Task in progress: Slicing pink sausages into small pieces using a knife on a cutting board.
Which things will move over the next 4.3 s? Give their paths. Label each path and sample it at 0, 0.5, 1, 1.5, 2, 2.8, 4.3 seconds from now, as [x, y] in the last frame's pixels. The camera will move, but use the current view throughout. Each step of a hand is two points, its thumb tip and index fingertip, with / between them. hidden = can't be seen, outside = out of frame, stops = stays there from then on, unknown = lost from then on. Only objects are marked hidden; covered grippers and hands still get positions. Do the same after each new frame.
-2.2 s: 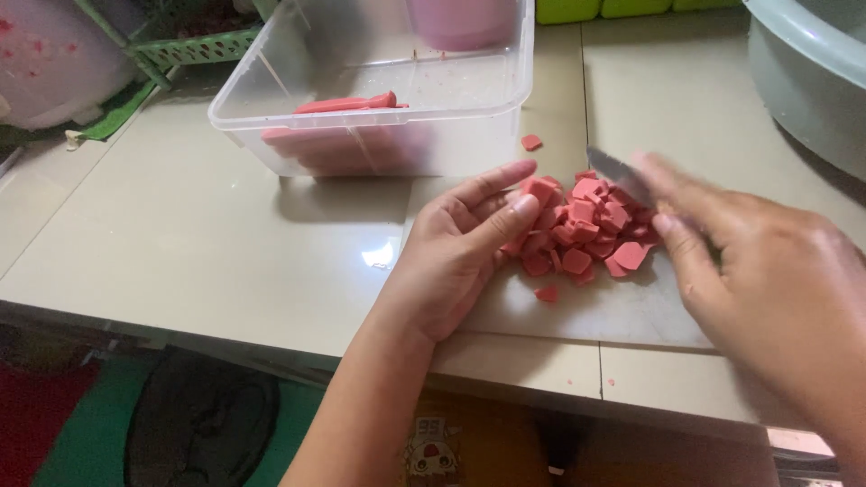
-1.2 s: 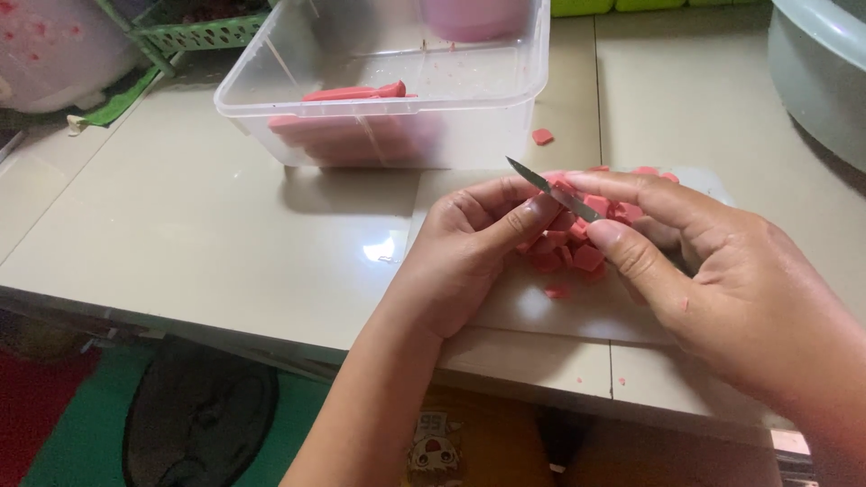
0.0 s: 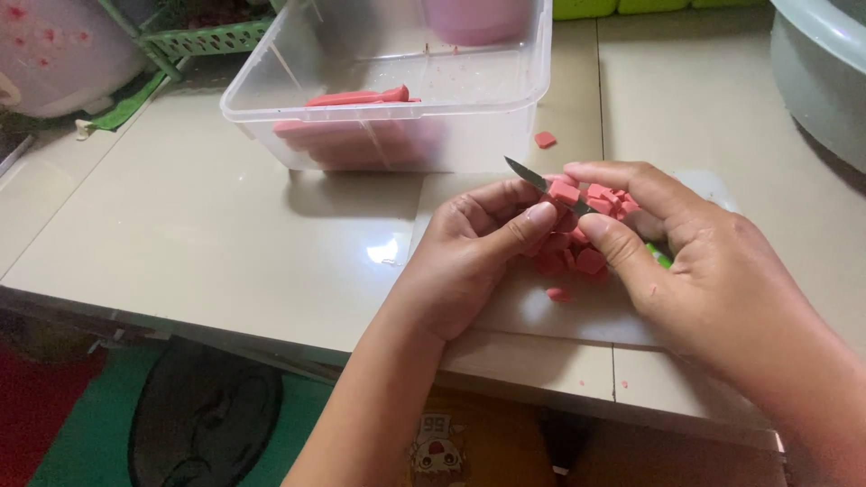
small knife with green handle: [582, 208] [625, 176] [672, 195] [680, 193] [611, 229] [604, 219] [615, 219]
pink sausage piece: [555, 211] [550, 208] [545, 206] [537, 198] [550, 216] stops
left hand: [553, 212]/[577, 205] [551, 206]/[571, 189] [545, 199]/[568, 190] [536, 188]/[563, 175] [548, 202]/[577, 181] [541, 200]/[570, 172] [544, 195]/[571, 179]
right hand: [588, 227]/[561, 179] [655, 232]/[621, 164] [670, 253]/[623, 174] [677, 247]/[636, 166] [604, 241]/[604, 184] [595, 233]/[568, 182] [594, 235]/[549, 175]

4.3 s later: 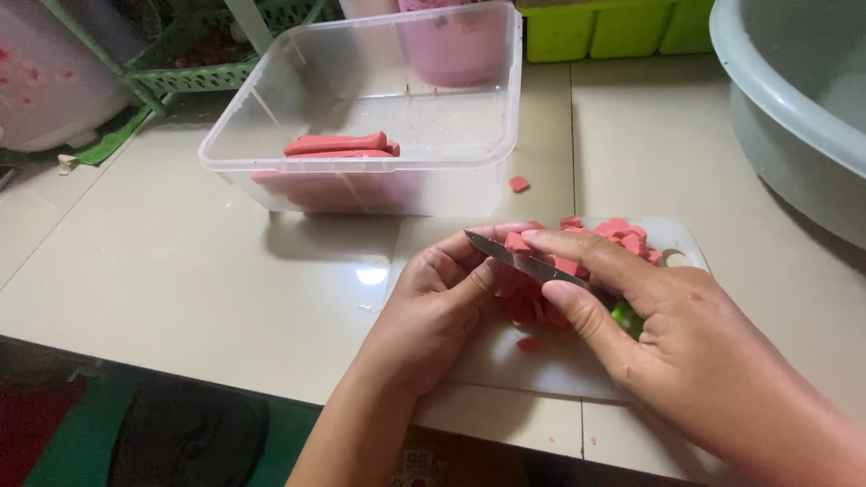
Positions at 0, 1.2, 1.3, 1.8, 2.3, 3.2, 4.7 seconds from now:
small knife with green handle: [574, 281] [565, 269] [564, 267] [575, 255] [574, 231] [545, 272] [540, 268]
left hand: [506, 256]/[535, 235] [501, 250]/[536, 233] [503, 249]/[531, 231] [499, 247]/[528, 236] [500, 245]/[516, 213] [518, 258]/[536, 233] [516, 272]/[525, 242]
right hand: [554, 297]/[512, 235] [548, 282]/[527, 225] [545, 281]/[528, 227] [563, 274]/[536, 224] [610, 287]/[568, 223] [550, 294]/[507, 236] [546, 285]/[534, 220]

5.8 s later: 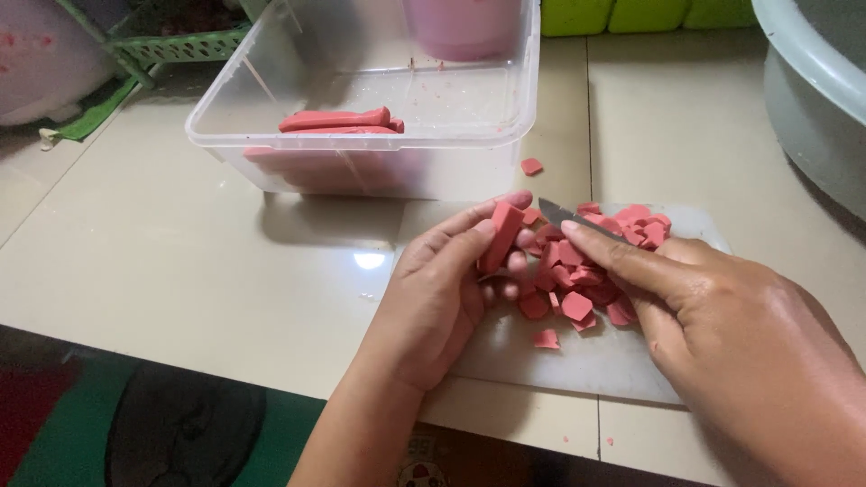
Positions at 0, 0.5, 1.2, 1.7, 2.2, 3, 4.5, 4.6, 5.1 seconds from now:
small knife with green handle: [606, 235] [572, 256] [575, 253] [578, 258] [576, 258] [627, 240] [576, 264] [576, 264] [568, 265]
pink sausage piece: [501, 235] [532, 246] [536, 246] [537, 248] [538, 248] [530, 235] [538, 237] [539, 237] [535, 247]
left hand: [498, 222]/[531, 203] [537, 249]/[560, 231] [539, 249]/[559, 239] [538, 250]/[563, 242] [539, 254]/[564, 238] [530, 242]/[550, 213] [531, 249]/[555, 221] stops
right hand: [631, 294]/[573, 227] [589, 279]/[557, 215] [590, 277]/[542, 230] [599, 282]/[544, 224] [584, 281]/[551, 220] [624, 262]/[582, 209] [587, 288]/[535, 231] [588, 287]/[533, 231] [583, 288]/[576, 214]

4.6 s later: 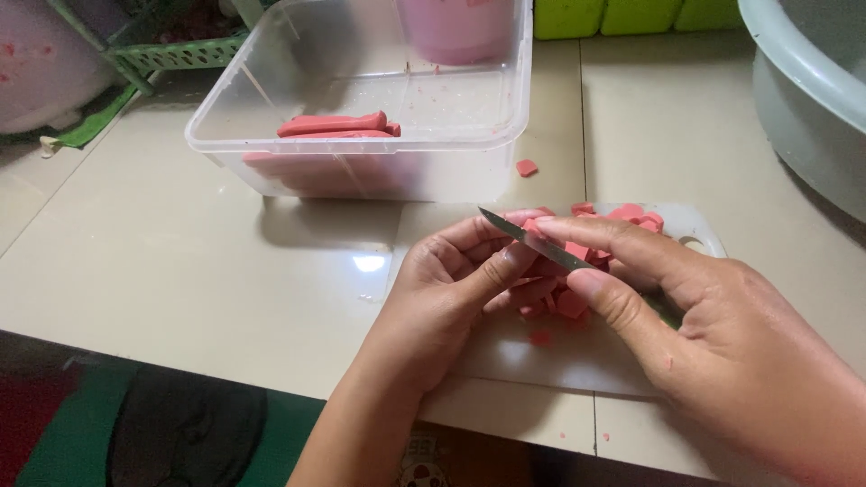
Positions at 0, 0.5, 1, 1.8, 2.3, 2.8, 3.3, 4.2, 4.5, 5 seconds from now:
small knife with green handle: [570, 261] [563, 263] [571, 251] [604, 233] [569, 261] [568, 258] [571, 256] [625, 238] [581, 263] [560, 259]
left hand: [527, 248]/[549, 222] [524, 250]/[548, 223] [527, 250]/[548, 237] [530, 245]/[555, 225] [528, 247]/[555, 237] [529, 249]/[554, 242] [531, 257]/[554, 234] [519, 238]/[541, 215] [520, 244]/[516, 189] [511, 243]/[489, 168]
right hand: [582, 284]/[527, 230] [577, 285]/[570, 213] [574, 276]/[552, 207] [622, 256]/[586, 209] [585, 287]/[536, 226] [580, 281]/[533, 228] [581, 280]/[580, 216] [652, 267]/[615, 201] [601, 291]/[573, 213] [573, 281]/[523, 225]

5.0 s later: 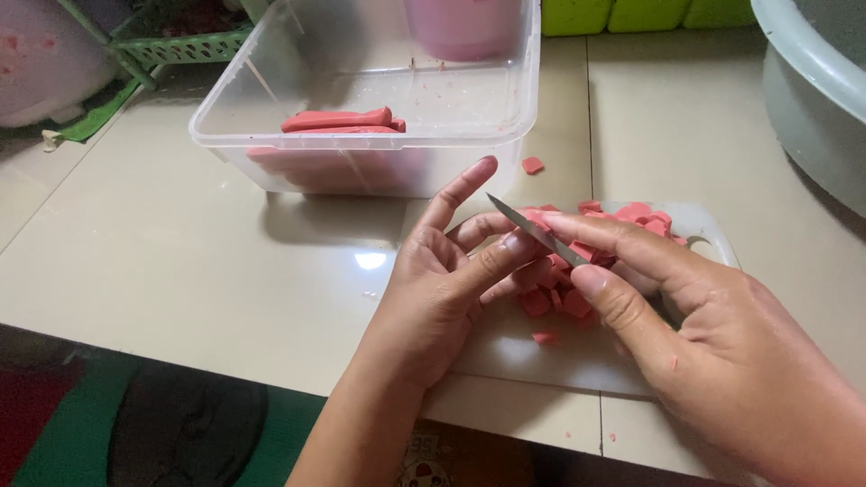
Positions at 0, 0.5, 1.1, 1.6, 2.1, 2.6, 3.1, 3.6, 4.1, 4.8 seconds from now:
small knife with green handle: [570, 256] [564, 255] [566, 248] [627, 236] [612, 240] [580, 258] [566, 260] [564, 256] [564, 246] [644, 218]
pink sausage piece: [534, 226] [529, 226] [530, 232] [513, 234] [530, 227] [528, 228] [529, 226] [528, 225] [530, 230] [517, 230]
left hand: [521, 239]/[497, 164] [516, 235]/[493, 161] [518, 239]/[491, 162] [497, 216]/[507, 179] [516, 227]/[527, 191] [520, 237]/[520, 180] [519, 237]/[515, 179] [514, 236]/[498, 173] [513, 237]/[475, 194] [515, 227]/[526, 207]
right hand: [583, 278]/[532, 222] [577, 275]/[524, 215] [568, 269]/[549, 208] [644, 261]/[608, 199] [658, 281]/[603, 213] [597, 279]/[556, 217] [583, 283]/[531, 223] [574, 275]/[536, 218] [578, 265]/[558, 206] [638, 275]/[606, 196]

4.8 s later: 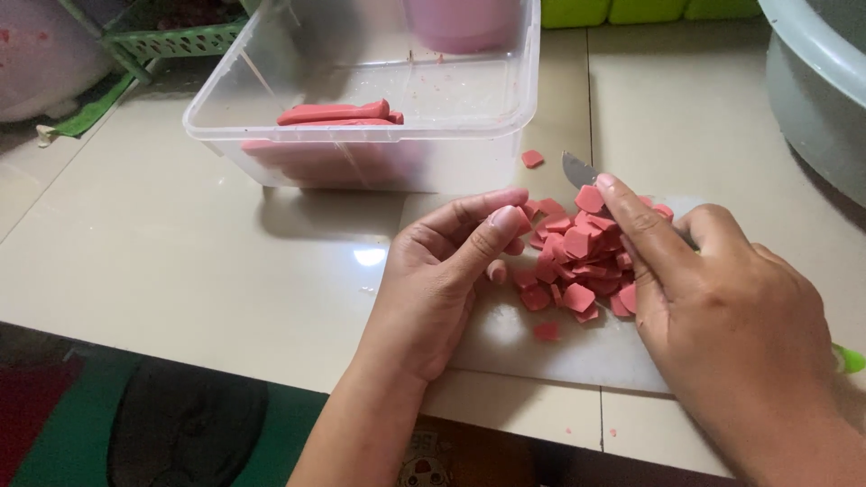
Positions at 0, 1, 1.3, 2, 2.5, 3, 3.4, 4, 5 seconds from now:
small knife with green handle: [647, 210] [644, 229] [600, 239] [596, 267] [597, 269] [603, 270] [606, 264] [620, 217] [607, 226]
pink sausage piece: [518, 222] [533, 225] [540, 227] [551, 234] [551, 236] [558, 247] [550, 255] [510, 215] [525, 213]
left hand: [516, 218]/[527, 199] [522, 229]/[510, 175] [534, 237]/[527, 185] [540, 244]/[555, 208] [536, 246]/[556, 216] [550, 256]/[567, 224] [555, 265]/[567, 244] [518, 223]/[521, 189] [520, 219]/[535, 194]
right hand: [640, 268]/[609, 188] [646, 256]/[664, 179] [638, 261]/[601, 217] [610, 282]/[601, 217] [613, 285]/[605, 220] [613, 282]/[615, 207] [612, 278]/[619, 206] [648, 249]/[628, 189] [649, 282]/[621, 193]

